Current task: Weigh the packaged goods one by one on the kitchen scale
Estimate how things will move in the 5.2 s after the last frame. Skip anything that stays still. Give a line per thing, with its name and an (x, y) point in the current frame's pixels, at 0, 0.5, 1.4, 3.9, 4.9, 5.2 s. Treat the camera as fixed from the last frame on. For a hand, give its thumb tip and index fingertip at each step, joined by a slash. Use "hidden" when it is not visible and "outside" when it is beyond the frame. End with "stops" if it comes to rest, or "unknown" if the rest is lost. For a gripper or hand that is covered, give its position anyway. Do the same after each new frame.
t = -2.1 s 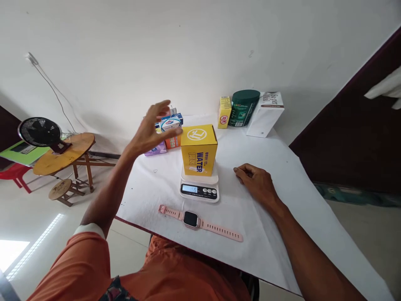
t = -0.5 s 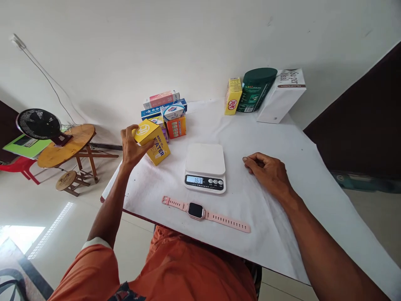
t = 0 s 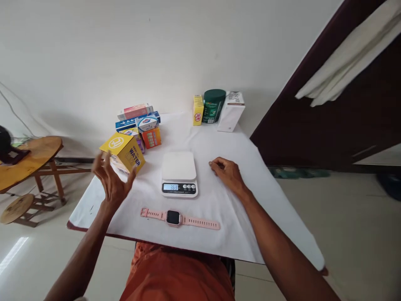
white Super Meal box: (231, 111) (231, 111) (230, 129) (155, 118) (148, 122) (148, 122)
green canister: (213, 106) (213, 106) (213, 106) (213, 106) (221, 113) (200, 129)
left hand: (138, 170)/(118, 152) (145, 199)/(143, 179) (153, 173)/(156, 162) (158, 171)/(160, 163) stops
right hand: (210, 163)/(213, 169) (218, 135)/(230, 129) (239, 126)/(256, 119) (166, 129)/(175, 121) (214, 108)/(234, 94) (198, 127)/(210, 104)

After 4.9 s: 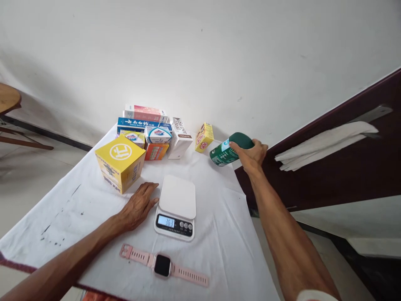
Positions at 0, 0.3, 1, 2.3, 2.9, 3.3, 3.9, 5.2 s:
green canister: (231, 150) (222, 169) (192, 190) (190, 174) (165, 157) (157, 157) (153, 158) (153, 158)
yellow cartoon snack box: (204, 137) (204, 137) (204, 137) (204, 137) (204, 137) (204, 137) (204, 137) (193, 191)
left hand: (156, 195)/(161, 184) (155, 195)/(159, 185) (154, 195)/(158, 187) (151, 200)/(158, 192) (141, 192)/(141, 171) (143, 194)/(137, 172) (146, 198)/(145, 182) (144, 198)/(146, 183)
right hand: (229, 143)/(250, 138) (227, 170)/(242, 147) (223, 188)/(217, 165) (190, 172)/(210, 152) (170, 153)/(185, 148) (146, 159)/(169, 144) (201, 143)/(218, 138) (207, 209)/(209, 195)

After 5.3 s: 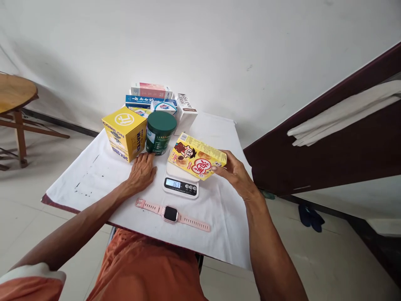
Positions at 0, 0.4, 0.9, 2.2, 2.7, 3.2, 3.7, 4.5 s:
green canister: (160, 133) (160, 133) (160, 133) (160, 133) (165, 124) (200, 144) (198, 150) (198, 150)
yellow cartoon snack box: (197, 156) (196, 158) (201, 158) (132, 156) (137, 156) stops
left hand: (154, 168)/(155, 156) (153, 168)/(155, 156) (138, 188)/(135, 171) (121, 170)/(111, 158) (124, 169)/(116, 158) (118, 177)/(106, 164) (153, 183)/(150, 190) (152, 184)/(152, 186)
right hand: (209, 169)/(212, 155) (221, 176)/(224, 156) (207, 170)/(216, 158) (158, 128)/(171, 110) (155, 122)/(173, 100) (191, 146)/(213, 113) (196, 152)/(215, 120) (188, 161)/(208, 137)

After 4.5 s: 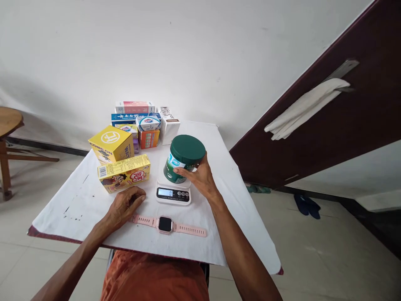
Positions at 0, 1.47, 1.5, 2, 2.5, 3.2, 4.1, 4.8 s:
white Super Meal box: (169, 125) (169, 125) (169, 125) (169, 126) (193, 126) (182, 161) (184, 156) (192, 111)
green canister: (184, 159) (207, 123) stops
left hand: (144, 197)/(144, 200) (147, 194)/(148, 197) (147, 194)/(148, 197) (145, 196)/(146, 197) (143, 200)/(144, 198) (144, 199)/(144, 199) (175, 160)/(187, 141) (195, 106)/(185, 98)
right hand: (174, 170)/(191, 146) (195, 128)/(214, 124) (195, 128)/(215, 124) (165, 124)/(175, 119) (207, 130)/(213, 122) (208, 170)/(210, 146) (207, 168)/(202, 170) (211, 178)/(208, 176)

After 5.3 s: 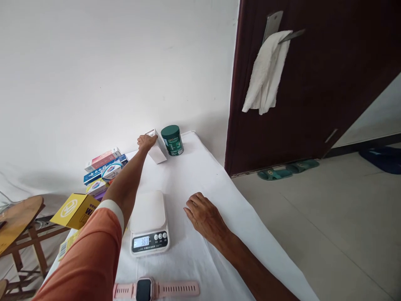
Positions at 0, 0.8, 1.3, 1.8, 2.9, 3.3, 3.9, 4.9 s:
yellow WATER box: (75, 211) (75, 211) (75, 211) (81, 210) (136, 198) (132, 201) (129, 200) (174, 154)
left hand: (157, 138)/(146, 137) (97, 181)/(95, 176) (87, 220)/(79, 201) (81, 216)/(66, 202) (133, 201)/(126, 176) (130, 209)/(122, 174) (121, 211)/(125, 174) (174, 155)/(169, 135)
right hand: (187, 206)/(186, 211) (186, 212)/(188, 216) (170, 200)/(174, 203) (174, 199)/(174, 200) (174, 197)/(173, 198) (174, 198)/(173, 198) (174, 197)/(173, 198) (177, 193)/(175, 196)

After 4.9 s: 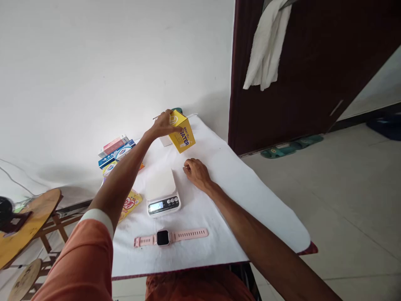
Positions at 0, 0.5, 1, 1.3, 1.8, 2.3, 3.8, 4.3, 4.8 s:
yellow cartoon snack box: (130, 203) (130, 203) (130, 203) (120, 204) (151, 178) (154, 178) hidden (171, 141) hidden
left hand: (181, 131)/(175, 114) (187, 129)/(180, 115) (128, 187)/(126, 171) (110, 207)/(109, 199) (141, 181)/(139, 173) (149, 182)/(146, 164) unknown
right hand: (186, 167)/(184, 169) (185, 169)/(184, 171) (185, 171)/(184, 171) (186, 172)/(185, 172) (185, 171)/(184, 171) (186, 170)/(184, 170) (184, 168)/(180, 160) (186, 167)/(182, 163) (186, 168)/(183, 165)

